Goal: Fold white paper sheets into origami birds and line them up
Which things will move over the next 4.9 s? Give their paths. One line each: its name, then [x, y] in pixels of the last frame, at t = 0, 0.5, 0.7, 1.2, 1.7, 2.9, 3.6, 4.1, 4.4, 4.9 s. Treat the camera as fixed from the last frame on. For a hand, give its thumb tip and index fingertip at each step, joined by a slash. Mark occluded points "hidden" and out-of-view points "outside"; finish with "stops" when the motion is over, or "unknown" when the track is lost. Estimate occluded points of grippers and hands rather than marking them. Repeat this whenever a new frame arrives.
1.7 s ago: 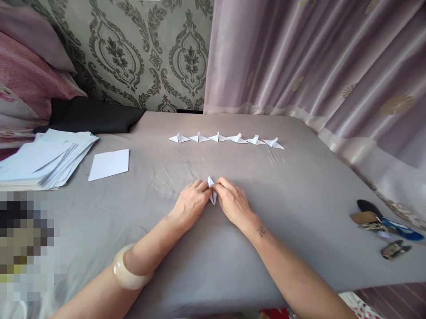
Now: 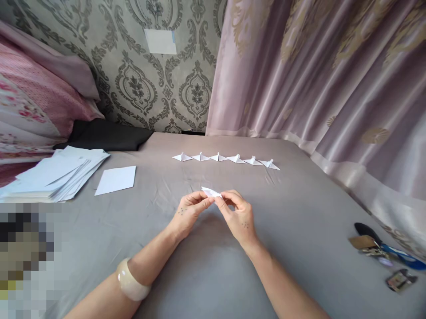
folded white paper bird: [212, 193] [209, 191] [208, 190] [209, 190] [216, 197] [216, 199] [216, 200] [213, 206] [210, 202] [212, 209]
right hand: [218, 198]/[217, 200] [223, 198]/[220, 189] [220, 200]/[214, 189] [220, 201]/[214, 187] [221, 195]/[217, 197] [221, 193]/[214, 197] [215, 200]/[212, 199] [214, 200]/[213, 202] [212, 202]/[215, 197] [212, 203]/[211, 195]

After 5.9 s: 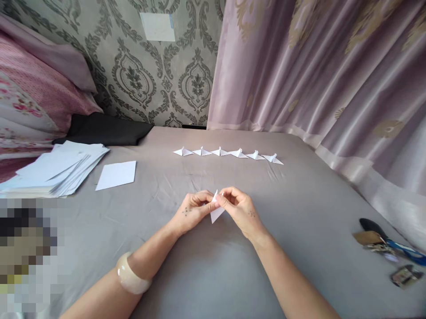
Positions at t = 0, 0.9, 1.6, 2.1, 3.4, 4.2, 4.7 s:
folded white paper bird: [216, 208] [212, 190] [212, 189] [213, 199] stops
left hand: [222, 203]/[221, 209] [212, 190]/[212, 191] [210, 190]/[209, 195] [213, 195]/[211, 201] [209, 200]/[211, 204] [208, 194]/[197, 203] [209, 197]/[202, 203]
right hand: [217, 197]/[219, 200] [213, 197]/[212, 200] [213, 198]/[211, 206] [218, 197]/[218, 204] [218, 205]/[214, 206] [218, 199]/[217, 204] [217, 199]/[218, 204]

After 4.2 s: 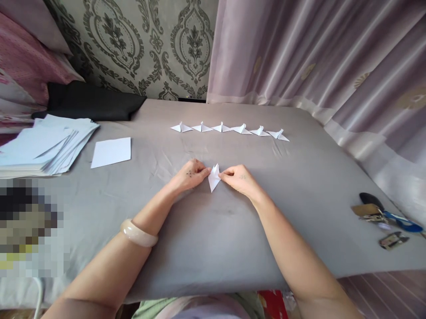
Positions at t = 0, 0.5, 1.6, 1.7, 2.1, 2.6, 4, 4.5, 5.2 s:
folded white paper bird: [214, 178] [214, 178] [215, 178] [214, 177] [216, 177] [215, 175] [218, 172] stops
left hand: [210, 171]/[199, 179] [211, 174]/[205, 180] [206, 187]/[213, 187] [207, 184]/[213, 186] [221, 186]/[214, 178] [218, 183]/[213, 179] [217, 169]/[212, 166] [217, 170]/[216, 176] [215, 170]/[215, 174]
right hand: [221, 176]/[220, 181] [220, 176]/[221, 181] [226, 186]/[215, 181] [227, 187]/[216, 183] [230, 181]/[218, 178] [226, 179]/[218, 171] [221, 170]/[220, 173] stops

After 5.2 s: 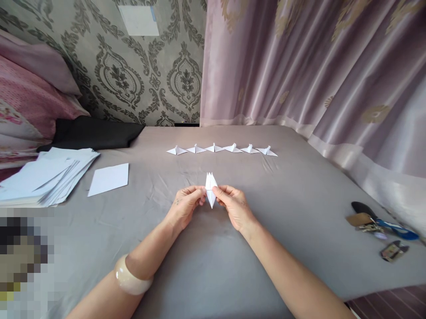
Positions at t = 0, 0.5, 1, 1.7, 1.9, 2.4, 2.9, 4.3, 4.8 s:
folded white paper bird: [211, 190] [211, 186] [207, 196] stops
left hand: [207, 190]/[208, 194] [212, 187]/[211, 196] [208, 189]/[204, 190] [200, 203]/[206, 202] [202, 199]/[204, 202] [203, 198]/[203, 201] [203, 197]/[202, 202] [198, 210]/[206, 206] [194, 203]/[202, 202]
right hand: [214, 188]/[212, 191] [216, 194]/[213, 201] [220, 199]/[208, 194] [214, 203]/[208, 202] [214, 198]/[211, 204] [213, 197]/[212, 203] [212, 197]/[213, 203] [215, 204]/[204, 201] [222, 200]/[213, 193]

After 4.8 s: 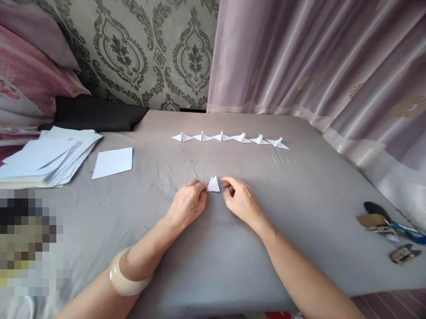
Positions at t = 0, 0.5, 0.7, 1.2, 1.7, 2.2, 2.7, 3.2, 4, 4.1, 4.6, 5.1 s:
folded white paper bird: [214, 185] [212, 195] [212, 195] [212, 190] stops
left hand: [201, 193]/[208, 192] [198, 191]/[206, 189] [203, 195]/[211, 190] [209, 189]/[213, 186] [211, 188]/[211, 193] [210, 188]/[208, 193] [210, 190]/[216, 184] [198, 188]/[208, 175] [216, 188]/[214, 191] [215, 188]/[214, 191] [214, 187]/[212, 194] [214, 187]/[217, 190]
right hand: [229, 192]/[220, 184] [231, 200]/[211, 198] [231, 202]/[210, 196] [233, 201]/[210, 194] [220, 192]/[216, 191] [219, 188]/[218, 190] [221, 189]/[218, 189] [224, 192]/[219, 188] [221, 191]/[219, 189] [220, 191]/[219, 190] [216, 183]/[217, 190] [217, 183]/[217, 188]

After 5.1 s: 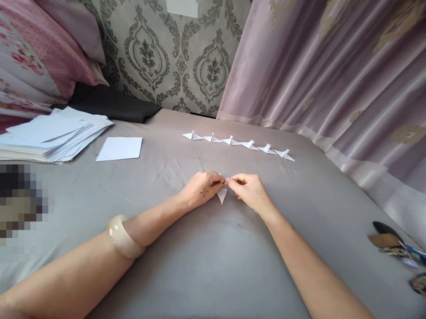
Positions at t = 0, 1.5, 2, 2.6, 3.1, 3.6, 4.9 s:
folded white paper bird: [222, 190] [223, 191] [223, 191] [219, 182] [225, 181] [225, 185] [224, 185]
left hand: [223, 184]/[225, 189] [225, 185]/[228, 189] [226, 184]/[228, 188] [220, 179]/[218, 178] [219, 185]/[221, 178] [222, 182]/[224, 184] [219, 182]/[222, 181]
right hand: [227, 180]/[226, 187] [228, 186]/[234, 188] [229, 184]/[236, 187] [225, 190]/[222, 190] [227, 187]/[226, 187] [231, 186]/[226, 189] [228, 184]/[224, 183]

